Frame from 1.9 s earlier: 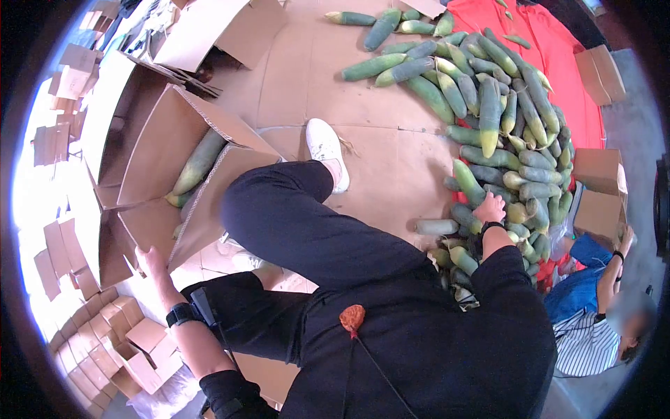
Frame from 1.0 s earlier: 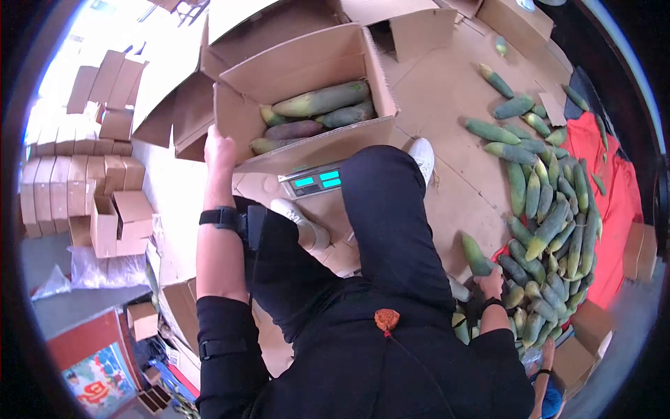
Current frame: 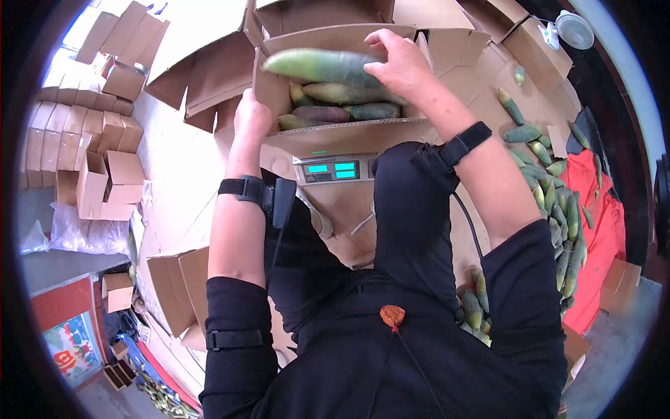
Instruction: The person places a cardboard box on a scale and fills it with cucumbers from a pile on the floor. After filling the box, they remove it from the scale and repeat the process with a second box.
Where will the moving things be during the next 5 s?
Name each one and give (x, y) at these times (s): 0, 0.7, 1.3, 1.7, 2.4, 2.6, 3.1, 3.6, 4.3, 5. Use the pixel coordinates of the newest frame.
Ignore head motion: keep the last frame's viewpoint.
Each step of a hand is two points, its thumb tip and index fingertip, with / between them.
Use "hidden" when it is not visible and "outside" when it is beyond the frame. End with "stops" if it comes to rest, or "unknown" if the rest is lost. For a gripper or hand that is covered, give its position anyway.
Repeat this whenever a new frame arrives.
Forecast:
open cardboard box: (186, 293) (186, 293) (186, 293) (186, 293) (186, 293) (186, 293) (200, 295) (187, 255) (142, 29) outside
long green cucumber: (322, 66) (339, 102) stops
left hand: (259, 99)/(257, 95) (264, 100)/(250, 91) (263, 100)/(246, 88) (256, 99)/(243, 90) (180, 258)/(165, 254) (196, 303)/(176, 305) (220, 313)/(215, 313) (177, 285)/(178, 282) (70, 90)/(78, 77) outside
right hand: (364, 67)/(370, 42) (458, 237)/(460, 232) (454, 218)/(458, 208) (478, 185)/(471, 171) (511, 119)/(513, 95) (456, 88)/(458, 58) (431, 91)/(443, 67) (430, 100)/(436, 79) (428, 99)/(439, 86) (428, 92)/(441, 86)

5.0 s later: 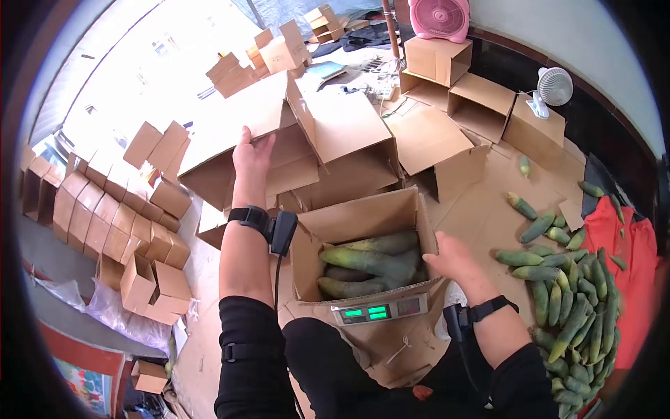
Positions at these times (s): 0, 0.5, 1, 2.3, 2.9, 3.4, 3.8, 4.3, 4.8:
open cardboard box: (361, 251) (362, 251) (358, 259) outside outside (269, 415) (274, 408) hidden hidden
left hand: (245, 127)/(252, 126) (300, 254)/(290, 253) (297, 272)/(290, 274) outside outside outside (205, 323)/(200, 316) (209, 152)/(231, 158) (229, 132)/(237, 132)
right hand: (429, 256)/(440, 245) (422, 244)/(439, 240) (425, 243)/(439, 242) (277, 414)/(283, 413) (240, 350)/(243, 346) (372, 296)/(376, 294) (375, 306)/(375, 297) (381, 306)/(384, 296) (383, 302)/(384, 293)

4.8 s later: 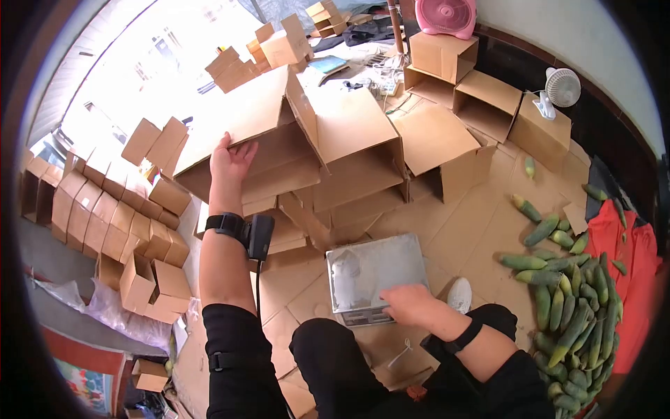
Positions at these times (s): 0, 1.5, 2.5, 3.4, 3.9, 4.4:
open cardboard box: (253, 141) (372, 256) (354, 251) (354, 252) (359, 254) (364, 251)
green cucumber with yellow end: hidden (543, 385) (543, 385) (522, 393) (522, 381) (526, 295)
left hand: (226, 132)/(235, 131) (371, 308)/(372, 302) (304, 280)/(292, 261) (304, 284)/(283, 265) (301, 279)/(285, 252) (304, 282)/(296, 259)
right hand: (387, 312)/(389, 302) (384, 348)/(381, 345) (489, 315)/(485, 304) (511, 381)/(514, 375) (522, 370)/(521, 375) (556, 298)/(546, 304)

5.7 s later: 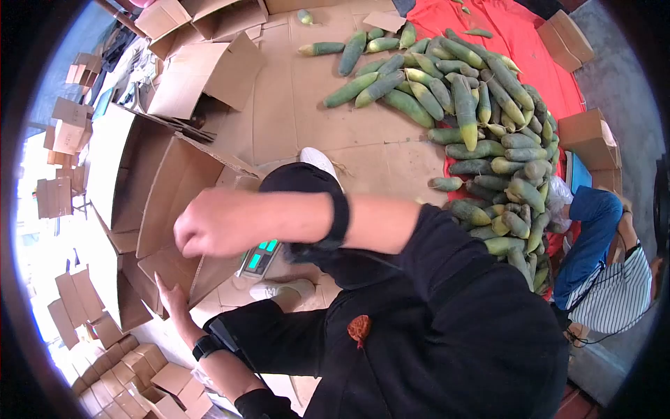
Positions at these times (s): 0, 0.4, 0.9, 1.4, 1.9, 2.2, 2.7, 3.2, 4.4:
small green cucumber: hidden (357, 205) (357, 205) (356, 209) (362, 202) (317, 151) (166, 220) hidden hidden
right hand: (193, 251)/(193, 248) (393, 149)/(397, 148) (382, 200)/(383, 200) (345, 193)/(346, 183) (362, 185)/(362, 191) (342, 141)/(340, 147) (155, 206)/(157, 212) (196, 200)/(194, 202) (433, 175)/(440, 173)

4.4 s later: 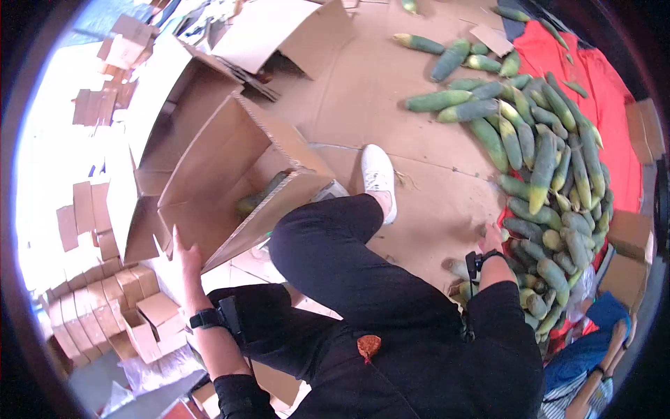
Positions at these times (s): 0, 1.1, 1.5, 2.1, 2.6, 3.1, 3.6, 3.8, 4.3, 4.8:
open cardboard box: (241, 180) (226, 188) (231, 185) (240, 189) (240, 181) (233, 184) (220, 192) (220, 187) (238, 187) (240, 183)
short gray-green cucumber: (492, 231) (216, 181) hidden hidden hidden (291, 154) stops
thick green cucumber: (503, 274) (503, 274) (503, 274) (504, 270) (496, 269) (430, 177) (206, 203) (222, 221) hidden hidden
right hand: (487, 222)/(494, 222) (241, 209)/(233, 212) (286, 188)/(279, 187) (507, 268)/(511, 262) (497, 279)/(506, 271) (442, 207)/(452, 175) (224, 212)/(205, 183) (220, 213)/(207, 194) (377, 182)/(375, 177) (460, 243)/(455, 237)

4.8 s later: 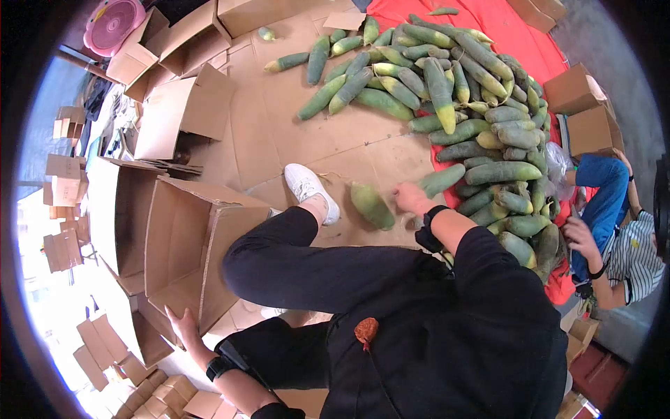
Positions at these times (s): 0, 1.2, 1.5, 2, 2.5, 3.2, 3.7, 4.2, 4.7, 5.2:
open cardboard box: (199, 249) (196, 246) (199, 247) (188, 251) (184, 254) (189, 255) (189, 255) (195, 248) (195, 249) (186, 253)
short green cucumber: hidden (398, 170) (398, 170) (398, 170) (399, 159) (125, 262) hidden hidden hidden hidden
right hand: (401, 197)/(395, 195) (369, 196)/(374, 189) (376, 191)/(378, 187) (367, 191)/(366, 185) (383, 158)/(378, 160) (125, 224)/(118, 234) (203, 219)/(197, 220) (413, 199)/(410, 198) (492, 196)/(491, 192) (492, 195)/(490, 188)

